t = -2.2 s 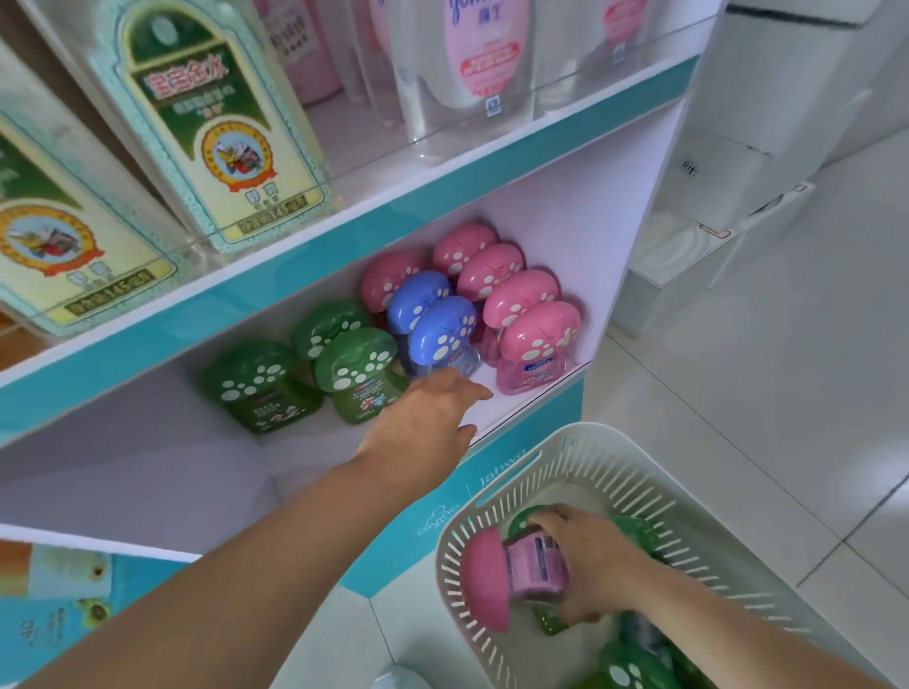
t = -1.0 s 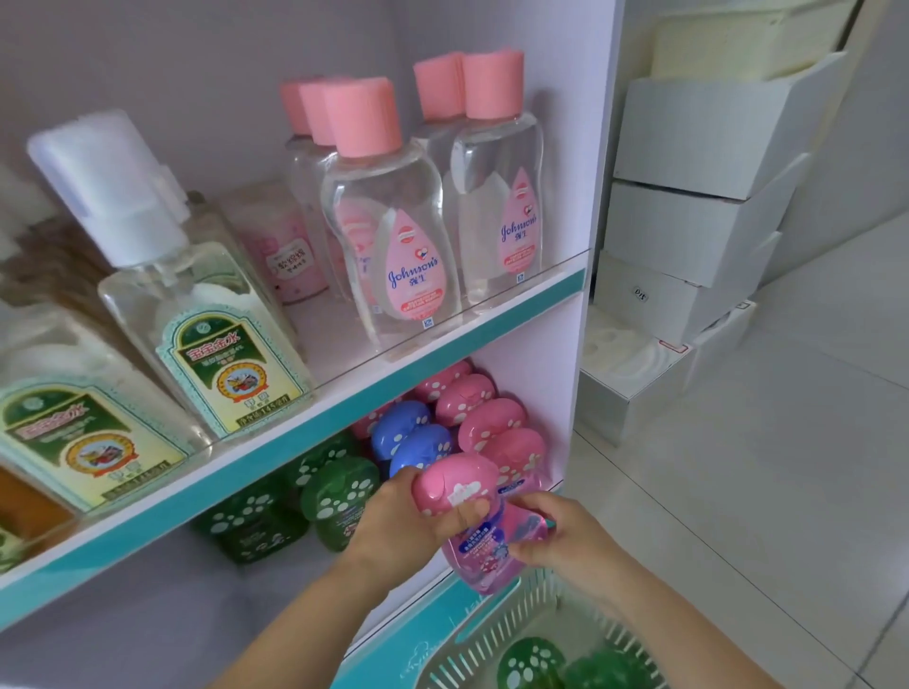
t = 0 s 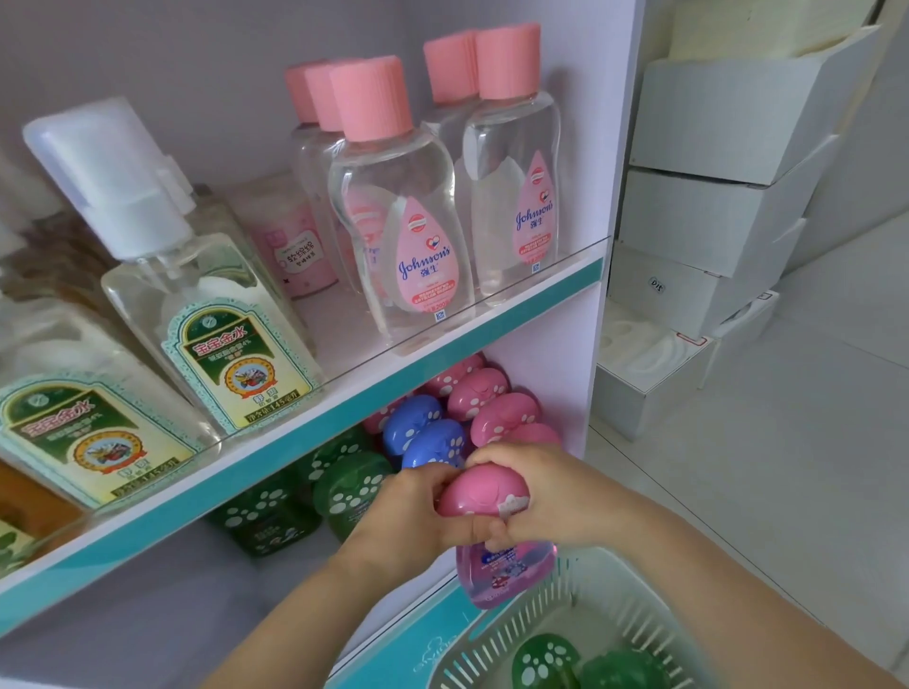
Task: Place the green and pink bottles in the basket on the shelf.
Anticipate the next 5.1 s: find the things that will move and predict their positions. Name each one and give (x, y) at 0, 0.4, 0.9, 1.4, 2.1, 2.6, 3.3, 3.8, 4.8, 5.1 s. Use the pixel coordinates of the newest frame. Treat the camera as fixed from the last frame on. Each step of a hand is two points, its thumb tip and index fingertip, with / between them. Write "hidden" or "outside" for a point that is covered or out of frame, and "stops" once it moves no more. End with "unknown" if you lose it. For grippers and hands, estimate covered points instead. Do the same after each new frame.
pink mushroom-cap bottle: (494, 530) (540, 478) (554, 470) (557, 467) (543, 451) (541, 448) (581, 497) (582, 486) (504, 403) (503, 386)
blue mushroom-cap bottle: (435, 448) (440, 464) (448, 468) (460, 506) (447, 480) (445, 479) (443, 463) (452, 479) stops
left hand: (511, 535)/(485, 490) (438, 457)/(418, 420) (444, 462)/(424, 438) (457, 503)/(438, 474) (439, 470)/(423, 435) (440, 468)/(422, 426) (502, 481)/(487, 464) (600, 523)/(561, 422) (459, 410)/(484, 339) (488, 396)/(496, 408)
right hand: (479, 547)/(456, 464) (528, 477)/(531, 407) (537, 463)/(548, 404) (539, 463)/(549, 396) (530, 450)/(546, 389) (527, 451)/(541, 385) (561, 502)/(560, 424) (557, 495)/(557, 420) (513, 401)/(517, 402) (505, 391)/(508, 393)

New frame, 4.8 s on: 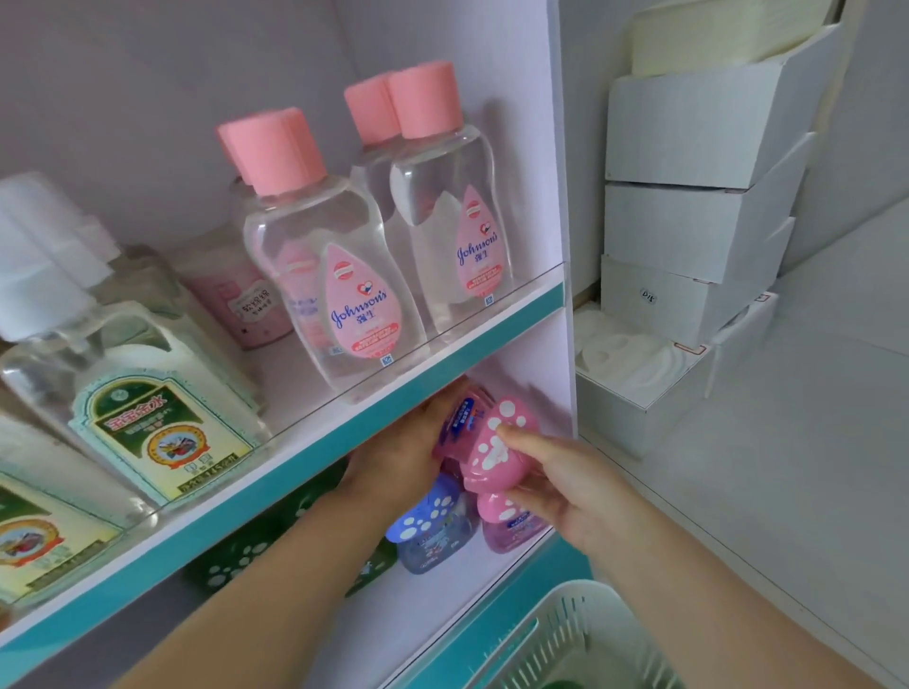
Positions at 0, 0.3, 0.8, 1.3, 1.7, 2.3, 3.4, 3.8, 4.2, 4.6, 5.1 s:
pink mushroom-cap bottle: (483, 438) (481, 420) (483, 404) (436, 414) (442, 416) (440, 425) (423, 427) (413, 432) stops
green mushroom-cap bottle: outside outside outside outside outside outside outside outside outside outside (568, 674)
left hand: (440, 446)/(460, 371) (467, 431)/(477, 443) (483, 422)/(483, 416) (436, 416)/(422, 412) (436, 412)/(417, 410) (444, 440)/(424, 433) (420, 430)/(391, 434) (514, 557)/(498, 524) (597, 671)/(588, 615) (569, 670)/(561, 620) outside/(555, 624)
right hand: (491, 436)/(498, 435) (484, 424)/(491, 425) (481, 402)/(476, 422) (491, 432)/(491, 413) (497, 435)/(496, 409) (498, 432)/(502, 409) (510, 447)/(512, 420) (605, 588)/(594, 560) outside/(609, 670) outside (538, 637)/(543, 623)

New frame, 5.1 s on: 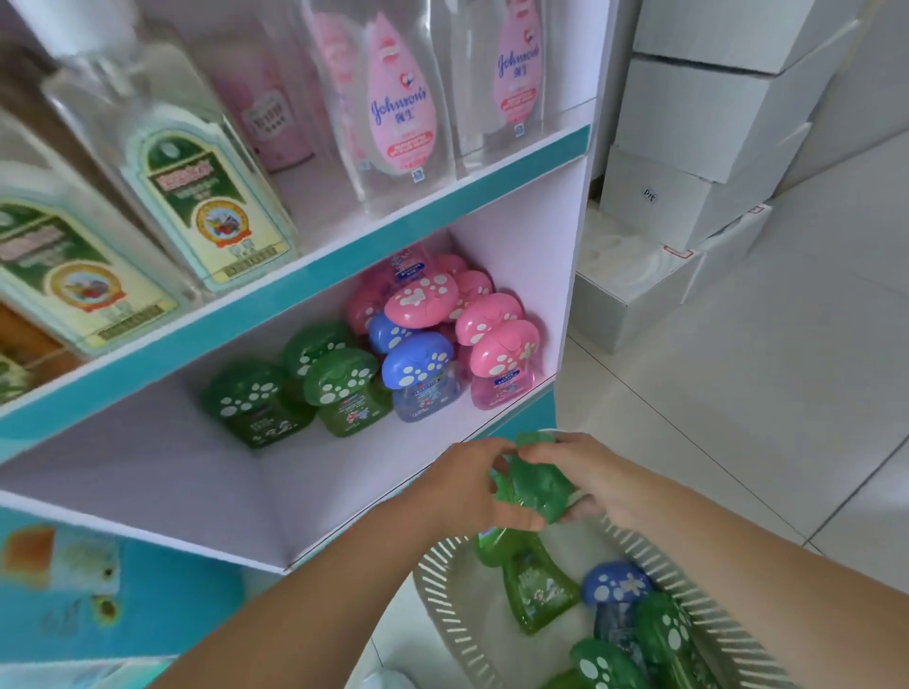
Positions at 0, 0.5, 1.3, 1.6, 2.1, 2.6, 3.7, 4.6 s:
green mushroom-cap bottle: (534, 489) (454, 436) (361, 418) (370, 420) (361, 423) stops
green mushroom-cap bottle: (599, 669) (599, 669) (599, 669) (599, 669) (599, 669) outside (554, 577) (348, 440)
left hand: (543, 523)/(530, 448) (505, 496)/(471, 411) (351, 426)/(338, 375) (357, 423)/(345, 374) (456, 441)/(450, 393) (523, 481)/(531, 438) (532, 516)/(541, 456) (367, 450)/(340, 375)
right hand: (515, 457)/(519, 451) (415, 435)/(419, 435) (443, 409)/(444, 384) (452, 425)/(450, 404) (538, 529)/(532, 499) outside/(579, 629) (555, 572)/(544, 525) (363, 404)/(365, 356)

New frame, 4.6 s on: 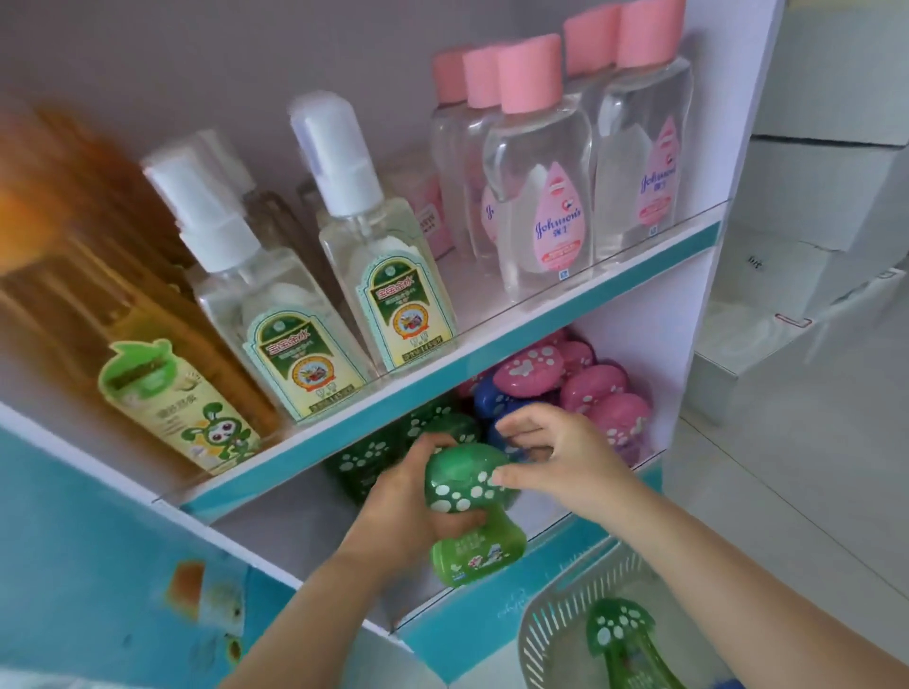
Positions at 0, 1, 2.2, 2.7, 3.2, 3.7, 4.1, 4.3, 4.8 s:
green mushroom-cap bottle: (472, 510) (396, 505) (376, 475) stops
green mushroom-cap bottle: outside outside outside outside outside outside (755, 687) (693, 606) (572, 548)
left hand: (488, 521)/(462, 444) (399, 516)/(369, 477) (462, 480)/(450, 451) (682, 622)/(664, 579) (685, 606)/(666, 565) (683, 588)/(664, 546) (709, 644)/(678, 556) (699, 599)/(648, 510) (598, 573)/(567, 502)
right hand: (489, 476)/(492, 429) (499, 466)/(493, 442) (580, 523)/(568, 499) (730, 678)/(703, 628) outside outside (754, 675)/(684, 575) (692, 609)/(653, 522) (568, 593)/(544, 470)

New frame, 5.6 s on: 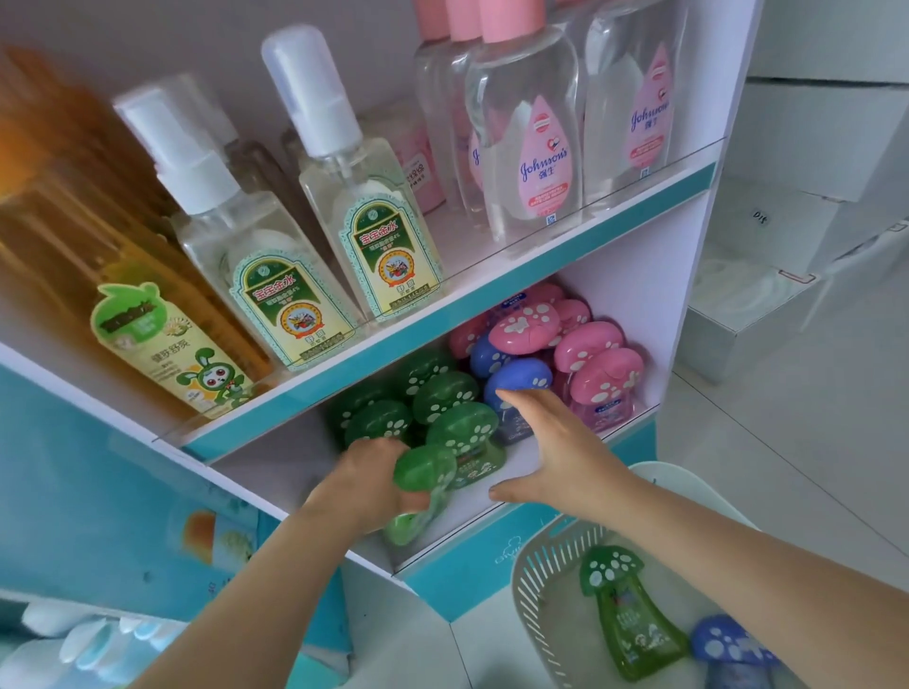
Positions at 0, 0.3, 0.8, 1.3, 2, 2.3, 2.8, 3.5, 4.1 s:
green mushroom-cap bottle: (420, 490) (405, 480) (398, 465) (417, 472) (391, 463) stops
green mushroom-cap bottle: (629, 611) (629, 611) (629, 611) (629, 611) (634, 612) (630, 614) (626, 616) (625, 587) (531, 492)
left hand: (430, 498)/(413, 465) (403, 483)/(378, 450) (384, 471)/(367, 423) (397, 457)/(395, 410) (590, 492)/(600, 443) (570, 520)/(585, 461) (548, 491)/(555, 446) (593, 528)/(594, 477) (527, 505)/(501, 446)
right hand: (483, 487)/(493, 378) (502, 484)/(506, 387) (529, 474)/(528, 389) (585, 510)/(579, 428) (626, 593)/(636, 527) (615, 579)/(642, 535) (597, 553)/(617, 553) (604, 558)/(605, 544) (543, 460)/(534, 439)

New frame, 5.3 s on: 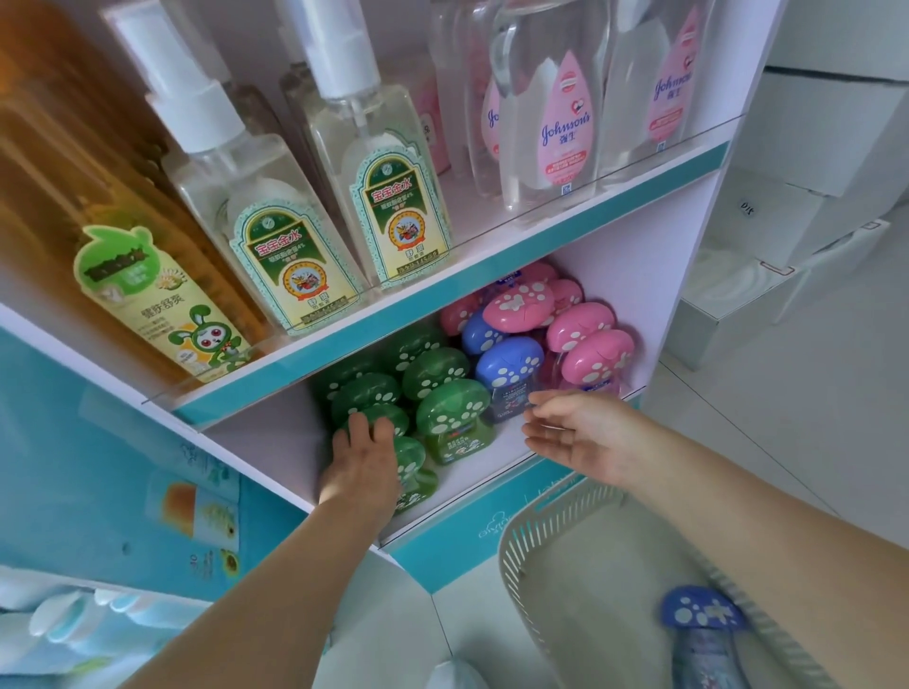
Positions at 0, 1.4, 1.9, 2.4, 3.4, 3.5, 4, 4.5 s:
green mushroom-cap bottle: (408, 470) (374, 466) stops
green mushroom-cap bottle: outside outside outside outside (583, 482) (549, 449) (477, 426) (481, 446)
left hand: (405, 479)/(384, 421) (689, 523)/(663, 478) (686, 523)/(656, 475) (687, 524)/(658, 476) (621, 514)/(607, 456) (591, 470)/(569, 426) (498, 434)/(464, 388) (501, 436)/(473, 380)
right hand: (531, 415)/(524, 401) outside outside outside (658, 453)/(623, 440) (614, 435)/(597, 413) (504, 411)/(487, 395) (535, 446)/(532, 436)

